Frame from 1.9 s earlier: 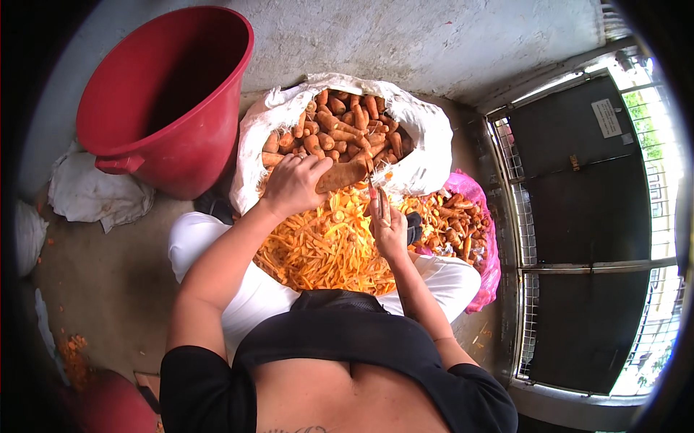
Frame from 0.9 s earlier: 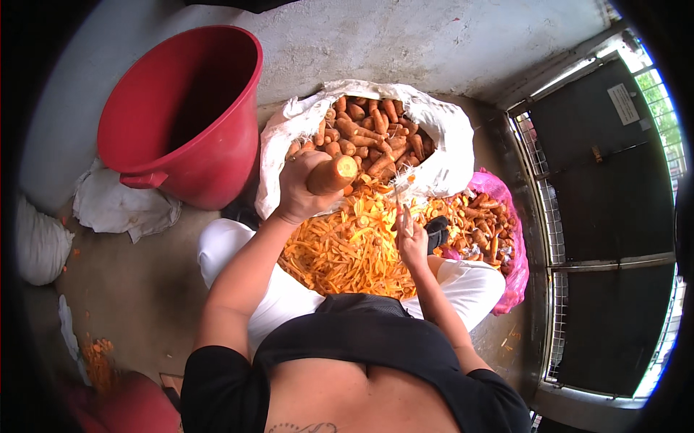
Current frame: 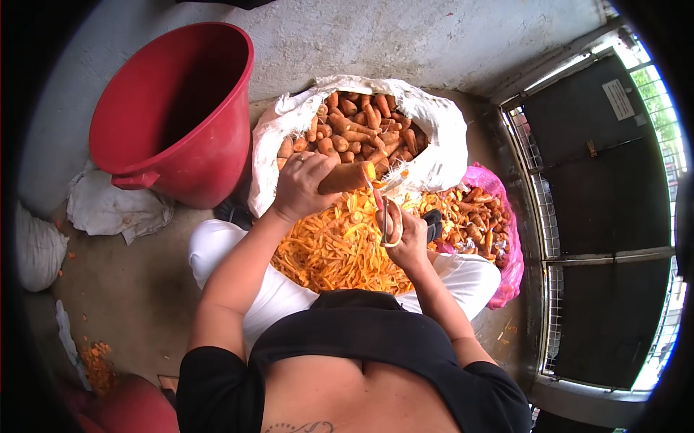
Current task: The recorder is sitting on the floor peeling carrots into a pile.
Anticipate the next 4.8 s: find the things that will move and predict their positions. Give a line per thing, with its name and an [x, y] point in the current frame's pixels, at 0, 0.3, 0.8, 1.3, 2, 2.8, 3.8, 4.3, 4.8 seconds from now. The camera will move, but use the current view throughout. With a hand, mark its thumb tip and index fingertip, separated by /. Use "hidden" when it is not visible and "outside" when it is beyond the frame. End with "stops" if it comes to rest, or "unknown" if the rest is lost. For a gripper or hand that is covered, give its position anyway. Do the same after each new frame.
large carrot: [344, 178] [345, 178] [365, 174] [324, 157] [338, 176] [366, 185] [374, 211] [380, 212] [379, 218]
small red-handled knife: [375, 193] [375, 189] hidden hidden [362, 233] stops
pale pink Y-shaped peeler: [390, 223] [388, 220] [416, 235] [374, 225] [398, 192] [396, 180] [391, 197] [392, 206] [403, 198]
left hand: [336, 185]/[337, 154] [338, 185]/[337, 156] [334, 185]/[333, 158] [348, 159]/[340, 150] [329, 145]/[342, 156] [361, 161]/[376, 168] [375, 175]/[387, 186] [386, 177]/[395, 188] [380, 187]/[393, 204]
right hand: [378, 210]/[379, 200] [378, 207]/[381, 199] [388, 234]/[387, 226] [373, 216]/[375, 229] [396, 192]/[392, 193] [401, 154]/[408, 168] [397, 170]/[410, 184] [399, 176]/[411, 189] [411, 169]/[418, 183]

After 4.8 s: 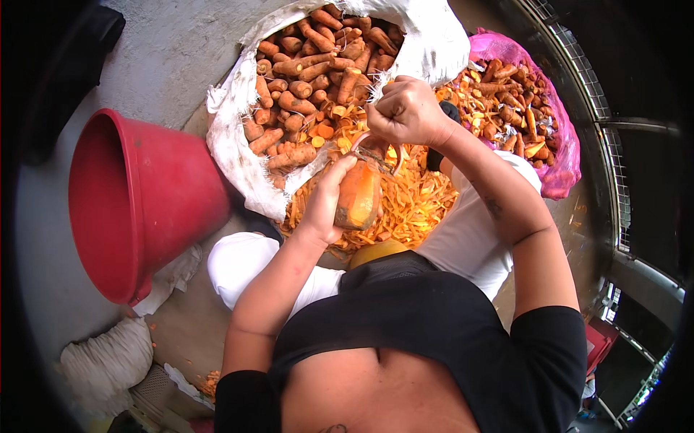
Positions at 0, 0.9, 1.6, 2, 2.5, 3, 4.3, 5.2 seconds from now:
large carrot: [359, 193] [329, 160] [348, 174] [345, 179] [353, 179] [328, 159] [342, 176] [331, 159]
pale pink Y-shaped peeler: [378, 150] [353, 151] [357, 176] [359, 155] [396, 88] [345, 160] [360, 129] [344, 169]
left hand: [341, 151]/[371, 163] [314, 132]/[336, 131] [331, 135]/[355, 137] [328, 143]/[356, 151] [331, 157]/[361, 162] [313, 131]/[333, 130] [324, 149]/[351, 152] [315, 133]/[338, 133]
right hand: [371, 105]/[392, 118] [350, 105]/[367, 117] [346, 131]/[376, 141] [355, 114]/[374, 126] [402, 57]/[406, 72] [343, 115]/[365, 126] [365, 83]/[374, 101] [339, 125]/[366, 136]

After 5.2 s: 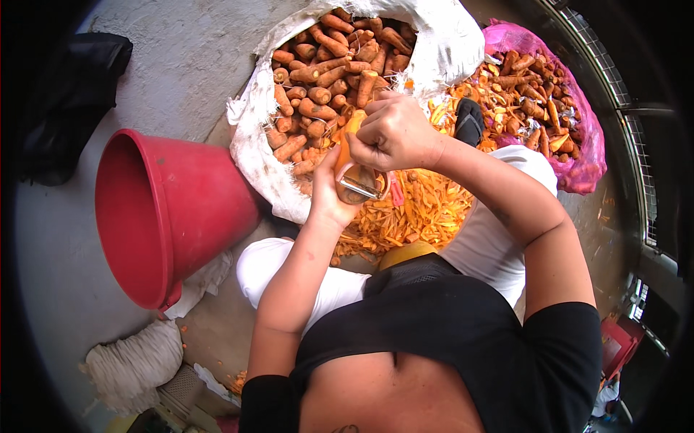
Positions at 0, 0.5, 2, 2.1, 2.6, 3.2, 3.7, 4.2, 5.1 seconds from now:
large carrot: [352, 166] [368, 183] [361, 171] [359, 167] [359, 176] [357, 166] [361, 166] [364, 182] [356, 168]
pale pink Y-shaped peeler: [364, 178] [387, 123] [369, 174] [369, 171] [366, 176] [375, 118] [369, 174] [384, 119] [365, 181]
left hand: [335, 141]/[358, 139] [349, 155]/[375, 154] [341, 139]/[366, 136] [338, 135]/[365, 133] [342, 139]/[366, 138] [339, 142]/[367, 146] [344, 137]/[369, 141] [349, 156]/[377, 161] [340, 144]/[364, 145]
right hand: [356, 133]/[384, 142] [386, 78]/[400, 97] [354, 123]/[380, 128] [356, 120]/[381, 125] [352, 128]/[369, 131] [374, 83]/[391, 92] [366, 127]/[386, 131] [393, 78]/[399, 87] [364, 135]/[381, 138]

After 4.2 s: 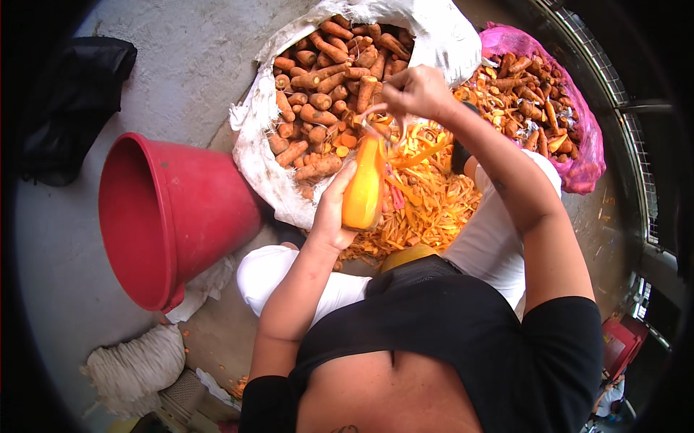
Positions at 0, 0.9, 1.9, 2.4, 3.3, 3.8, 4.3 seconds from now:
large carrot: [364, 184] [357, 170] [351, 173] [357, 166] [354, 174] [356, 171] [361, 179]
pale pink Y-shaped peeler: [383, 122] [365, 183] [376, 140] [366, 186] [366, 164] [363, 189] [392, 84]
left hand: [350, 159]/[377, 163] [341, 147]/[363, 148] [334, 155]/[360, 155] [341, 147]/[364, 146] [339, 151]/[361, 152] [341, 144]/[365, 142] [344, 158]/[380, 160]
right hand: [390, 83]/[397, 92] [364, 138]/[380, 141] [377, 97]/[386, 107] [360, 141]/[373, 143] [367, 117]/[380, 122] [358, 142]/[375, 144] [406, 55]/[411, 64]

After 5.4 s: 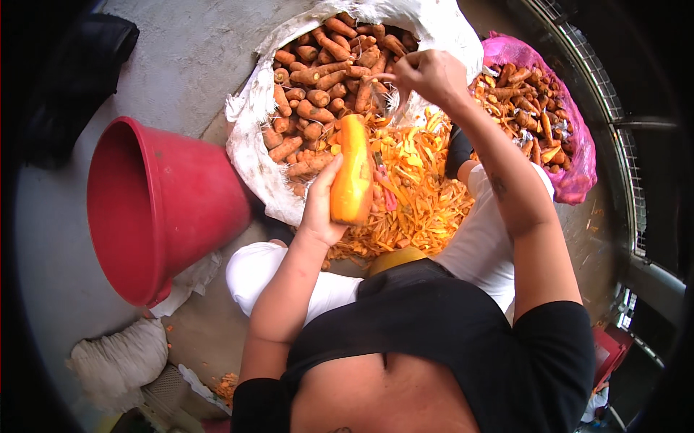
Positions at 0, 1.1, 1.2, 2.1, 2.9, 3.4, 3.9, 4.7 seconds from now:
large carrot: [351, 173] [373, 176] [375, 180] [348, 161] [357, 167] [362, 179] [361, 172] [374, 187]
pale pink Y-shaped peeler: [387, 91] [392, 96] [401, 91] [391, 78] [371, 180] [408, 86] [374, 187] [405, 97]
left hand: [337, 150]/[366, 154] [361, 150]/[383, 159] [364, 155]/[387, 165] [328, 139]/[357, 140] [339, 149]/[364, 149] [343, 155]/[379, 155] [345, 150]/[370, 150] [355, 159]/[383, 168]
right hand: [399, 63]/[406, 72] [393, 69]/[398, 78] [405, 59]/[409, 66] [390, 64]/[389, 77] [359, 128]/[372, 134] [407, 61]/[416, 70] [365, 139]/[390, 142] [407, 71]/[415, 76]

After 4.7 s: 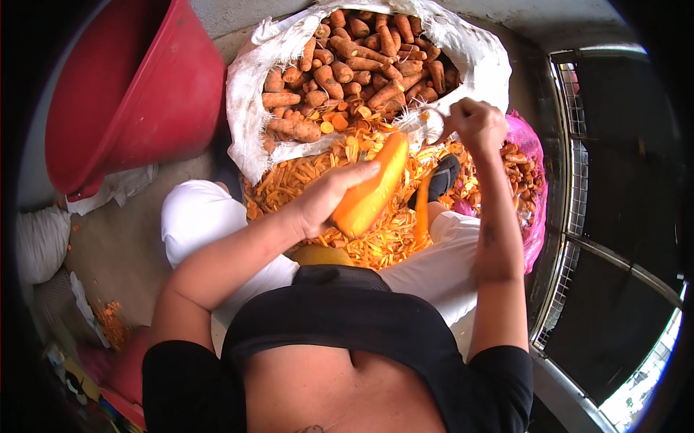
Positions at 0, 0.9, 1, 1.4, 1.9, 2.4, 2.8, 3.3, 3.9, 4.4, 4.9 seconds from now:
large carrot: [371, 187] [367, 178] [370, 188] [365, 171] [365, 169] [371, 188] [352, 164] [356, 162] [358, 166] [358, 179] [364, 177]
pale pink Y-shaped peeler: [434, 124] [378, 188] [421, 145] [442, 119] [371, 190] [438, 116] [377, 183] [370, 184] [370, 192] [387, 165] [399, 161]
left hand: [371, 152]/[387, 174] [364, 147]/[387, 164] [366, 160]/[388, 178] [359, 136]/[388, 161] [363, 134]/[384, 150] [368, 151]/[389, 179] [350, 128]/[370, 143] [353, 129]/[374, 138] [354, 134]/[377, 144] [361, 141]/[384, 153] [362, 145]/[386, 164]
right hand: [452, 105]/[454, 113] [402, 139]/[407, 149] [433, 111]/[431, 118] [460, 98]/[453, 105] [388, 144]/[403, 154] [458, 95]/[462, 104] [398, 137]/[405, 142] [393, 138]/[404, 149] [386, 148]/[393, 151] [409, 120]/[406, 124] [419, 120]/[416, 126]

